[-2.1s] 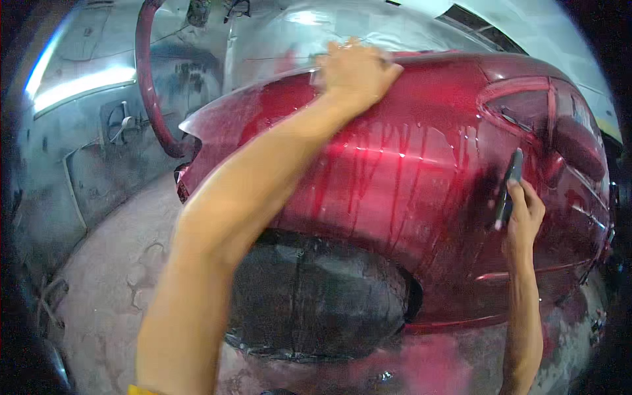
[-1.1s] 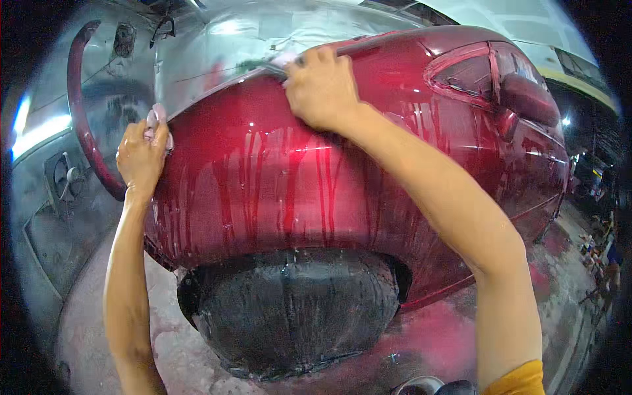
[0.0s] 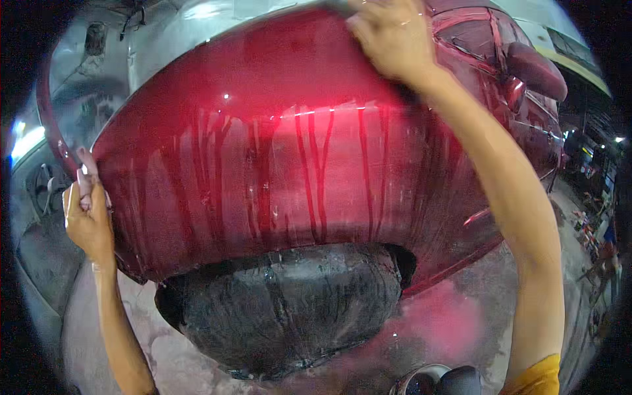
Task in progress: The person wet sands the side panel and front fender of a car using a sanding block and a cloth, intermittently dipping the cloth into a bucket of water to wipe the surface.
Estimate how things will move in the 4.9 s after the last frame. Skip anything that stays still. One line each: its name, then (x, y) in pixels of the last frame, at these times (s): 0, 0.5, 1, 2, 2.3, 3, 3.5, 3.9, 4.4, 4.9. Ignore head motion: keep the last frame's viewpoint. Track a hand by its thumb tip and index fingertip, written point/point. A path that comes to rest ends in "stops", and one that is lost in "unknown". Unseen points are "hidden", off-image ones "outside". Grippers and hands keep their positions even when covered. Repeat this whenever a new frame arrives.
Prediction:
pink cloth: (87, 176) (70, 200) (137, 277) (120, 188) (120, 193) (315, 1) (145, 70) (137, 80) (165, 58) (130, 86)
black sanding block with sandpaper: (354, 8) (369, 13) (382, 18) (203, 36) (150, 71) (352, 21) (350, 23) (355, 21) stops
left hand: (92, 182)/(85, 178) (67, 198)/(72, 198) (115, 257)/(122, 263) (129, 198)/(111, 191) (125, 198)/(110, 194) (320, 7)/(306, 0) (146, 54)/(138, 67) (138, 70)/(131, 80) (168, 48)/(166, 59) (137, 74)/(138, 80)
right hand: (353, 18)/(344, 0) (380, 23)/(385, 38) (397, 40)/(380, 22) (222, 51)/(212, 29) (173, 68)/(156, 56) (354, 46)/(359, 16) (358, 50)/(362, 21) (362, 46)/(366, 19) (368, 46)/(369, 17) (367, 50)/(371, 23)

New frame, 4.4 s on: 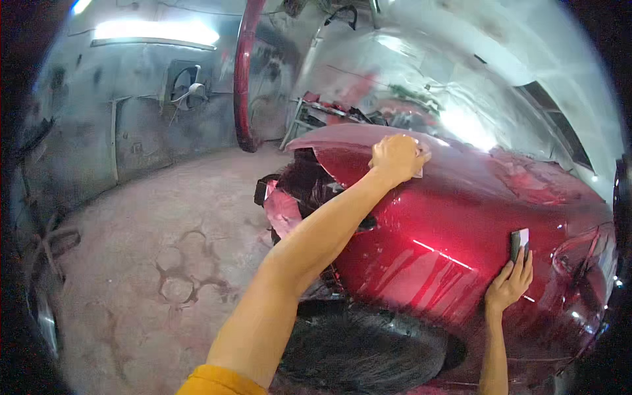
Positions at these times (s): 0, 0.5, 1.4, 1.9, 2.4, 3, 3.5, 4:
pink cloth: (416, 161) (373, 146) (330, 140) (381, 162) (481, 227) (371, 233) (373, 235) (377, 236)
black sanding block with sandpaper: (519, 246) (518, 245) (518, 246) (518, 245) (518, 243) (404, 163) (324, 154) (341, 152)
left hand: (425, 161)/(413, 158) (386, 146)/(379, 145) (346, 137)/(327, 139) (384, 163)/(396, 157) (476, 232)/(475, 222) (374, 238)/(366, 227) (375, 239)/(368, 230) (379, 243)/(371, 230)
right hand: (512, 263)/(524, 247) (510, 264)/(523, 249) (511, 262)/(523, 247) (510, 262)/(522, 247) (511, 259)/(523, 245) (413, 172)/(414, 170) (341, 162)/(330, 157) (351, 160)/(349, 153)

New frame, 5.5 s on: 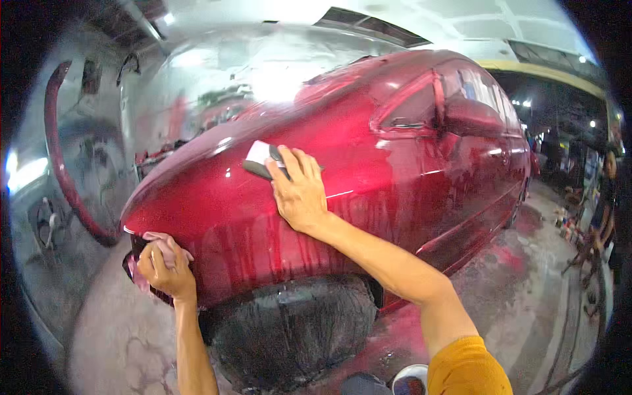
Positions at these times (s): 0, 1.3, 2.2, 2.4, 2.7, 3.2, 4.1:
pink cloth: (164, 248) (396, 144) (317, 142) (260, 157) (222, 167) (159, 191) (150, 193)
black sanding block with sandpaper: (267, 161) (411, 169) (354, 165) (388, 154) (329, 165) (288, 167) (270, 143)
left hand: (168, 239)/(160, 242) (401, 152)/(397, 141) (323, 142)/(311, 133) (266, 152)/(252, 147) (228, 156)/(213, 155) (162, 180)/(151, 186) (151, 180)/(144, 190)
right hand: (286, 166)/(285, 144) (402, 185)/(414, 174) (358, 181)/(365, 166) (377, 165)/(387, 155) (334, 187)/(333, 171) (286, 188)/(288, 174) (276, 165)/(275, 152)

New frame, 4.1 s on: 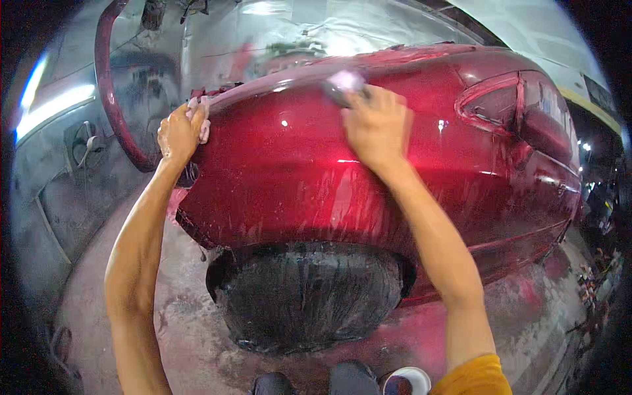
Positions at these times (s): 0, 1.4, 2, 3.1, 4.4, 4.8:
pink cloth: (199, 118) (462, 118) (336, 104) (215, 126) (206, 128) (214, 141)
black sanding block with sandpaper: (347, 89) (474, 142) (448, 129) (308, 87) (365, 112) (393, 120)
left hand: (204, 103)/(194, 114) (461, 123)/(458, 110) (345, 97)/(328, 87) (215, 116)/(202, 123) (205, 123)/(194, 125) (216, 133)/(203, 135)
right hand: (348, 113)/(350, 100) (466, 155)/(475, 146) (435, 137)/(446, 135) (308, 103)/(315, 95) (359, 128)/(368, 118) (375, 138)/(382, 123)

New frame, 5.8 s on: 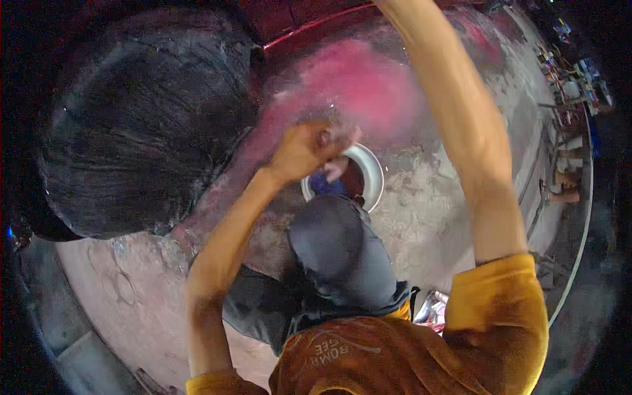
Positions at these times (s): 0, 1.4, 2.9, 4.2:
pink cloth: (336, 153) (334, 168) hidden hidden
black sanding block with sandpaper: hidden (397, 132) (332, 17) outside
left hand: (343, 141)/(327, 140) (345, 165)/(340, 162) unknown

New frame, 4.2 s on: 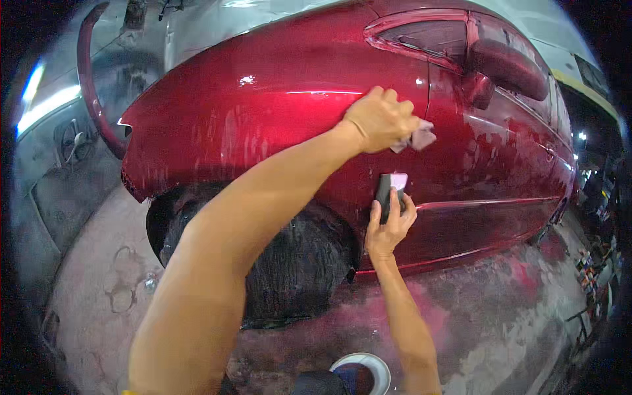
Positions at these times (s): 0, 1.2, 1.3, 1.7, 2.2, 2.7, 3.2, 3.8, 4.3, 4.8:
pink cloth: (415, 135) (209, 116) (207, 117) (171, 137) (156, 138) (155, 171) (165, 164) (151, 163) (137, 171) (156, 178)
black sanding block with sandpaper: (391, 195) (341, 96) (253, 99) (263, 102) (211, 101) (142, 127) (170, 119) (205, 136) (209, 131) (259, 132)
left hand: (405, 133)/(421, 124) (209, 120)/(196, 114) (204, 124)/(191, 118) (169, 142)/(157, 145) (157, 145)/(145, 142) (160, 174)/(150, 174) (163, 171)/(151, 165) (156, 167)/(147, 165) (143, 171)/(136, 172) (160, 182)/(152, 180)
right hand: (379, 201)/(395, 190) (321, 117)/(339, 101) (262, 125)/(270, 103) (257, 127)/(258, 105) (214, 127)/(211, 106) (156, 143)/(150, 131) (181, 138)/(174, 118) (215, 152)/(197, 131) (225, 159)/(214, 140) (260, 158)/(260, 135)

